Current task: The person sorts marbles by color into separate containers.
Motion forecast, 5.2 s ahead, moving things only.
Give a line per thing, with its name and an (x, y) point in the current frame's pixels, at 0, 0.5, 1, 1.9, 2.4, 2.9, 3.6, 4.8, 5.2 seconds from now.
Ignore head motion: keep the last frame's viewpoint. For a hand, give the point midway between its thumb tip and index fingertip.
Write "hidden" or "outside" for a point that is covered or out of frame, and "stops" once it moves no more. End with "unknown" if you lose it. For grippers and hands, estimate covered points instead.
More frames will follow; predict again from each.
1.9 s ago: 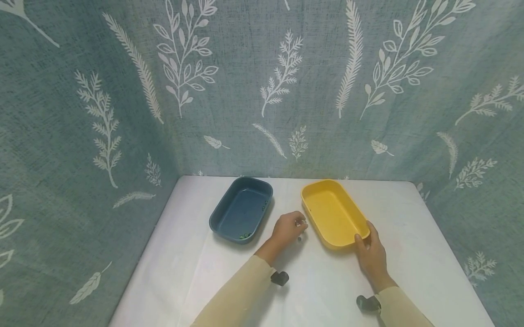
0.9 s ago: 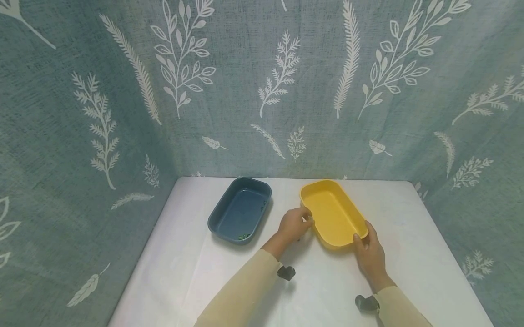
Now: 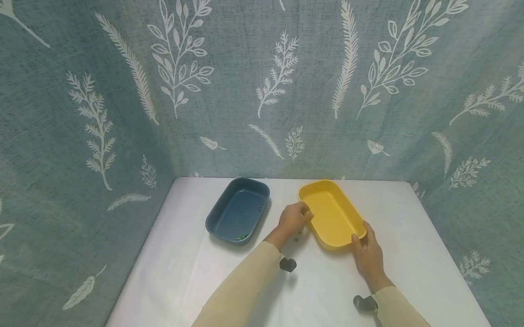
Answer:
dark glass marble: (306, 213) (318, 216) stops
dark glass marble: (296, 240) (296, 240) (296, 240) (293, 239) (292, 239) (293, 238) (292, 235) (305, 230) (309, 229)
left hand: (304, 212) (303, 211) (294, 218) (291, 236) (291, 240) (292, 239) (294, 236) (306, 229) (312, 228)

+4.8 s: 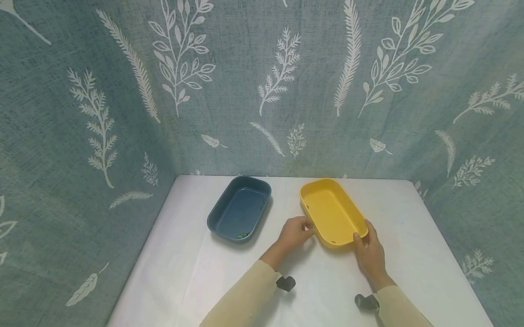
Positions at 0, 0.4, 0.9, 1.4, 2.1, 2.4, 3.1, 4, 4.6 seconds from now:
dark glass marble: (306, 228) (311, 228) (314, 228) (315, 228) (328, 223) stops
left hand: (307, 227) (313, 227) (315, 228) (316, 229) (312, 228) (305, 225) (287, 216) (283, 219) (284, 222)

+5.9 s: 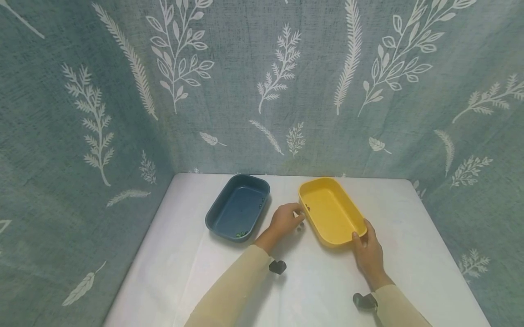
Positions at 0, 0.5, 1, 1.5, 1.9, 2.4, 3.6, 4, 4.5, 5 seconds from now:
dark glass marble: (296, 214) (303, 216) (307, 217) (310, 219) (309, 220) (328, 239) stops
left hand: (297, 213) (303, 216) (308, 218) (309, 218) (309, 220) (307, 220) (284, 226) (286, 221) (287, 218) (287, 223)

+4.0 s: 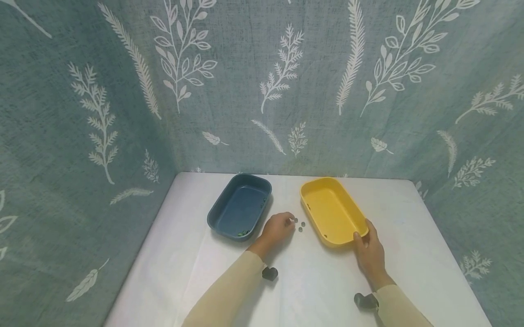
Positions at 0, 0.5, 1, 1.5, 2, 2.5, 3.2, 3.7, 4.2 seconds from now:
dark glass marble: (296, 220) (296, 220) (290, 221) (289, 221) (291, 221) (296, 224) (306, 228) (313, 231) (318, 233)
left hand: (287, 220) (289, 218) (289, 222) (287, 223) (290, 221) (296, 223) (307, 227) (314, 230) (318, 233)

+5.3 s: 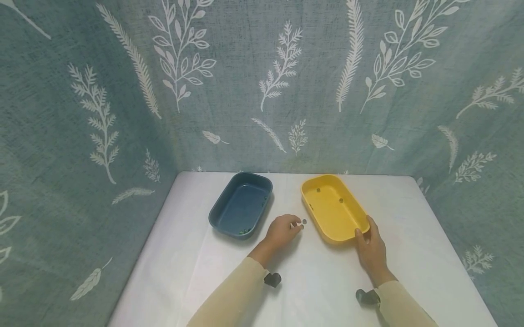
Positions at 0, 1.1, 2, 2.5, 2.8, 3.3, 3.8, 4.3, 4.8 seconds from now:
dark glass marble: (301, 227) (301, 227) (298, 225) (296, 225) (294, 224) (298, 221) (304, 219) (312, 220) (317, 224)
left hand: (294, 224) (294, 223) (295, 224) (294, 225) (294, 223) (299, 220) (304, 218) (312, 221) (316, 224)

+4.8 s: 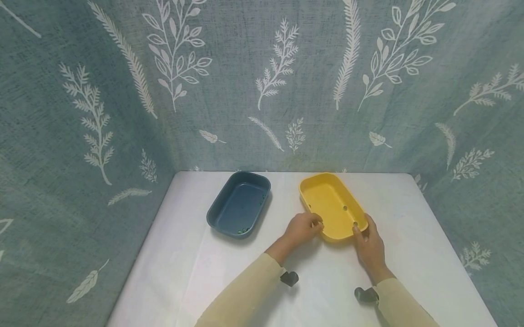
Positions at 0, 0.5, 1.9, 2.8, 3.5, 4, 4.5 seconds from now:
dark glass marble: (315, 223) (319, 227) (329, 233) stops
left hand: (315, 223) (318, 227) (297, 224) (295, 220) (296, 223) (297, 223) (303, 221)

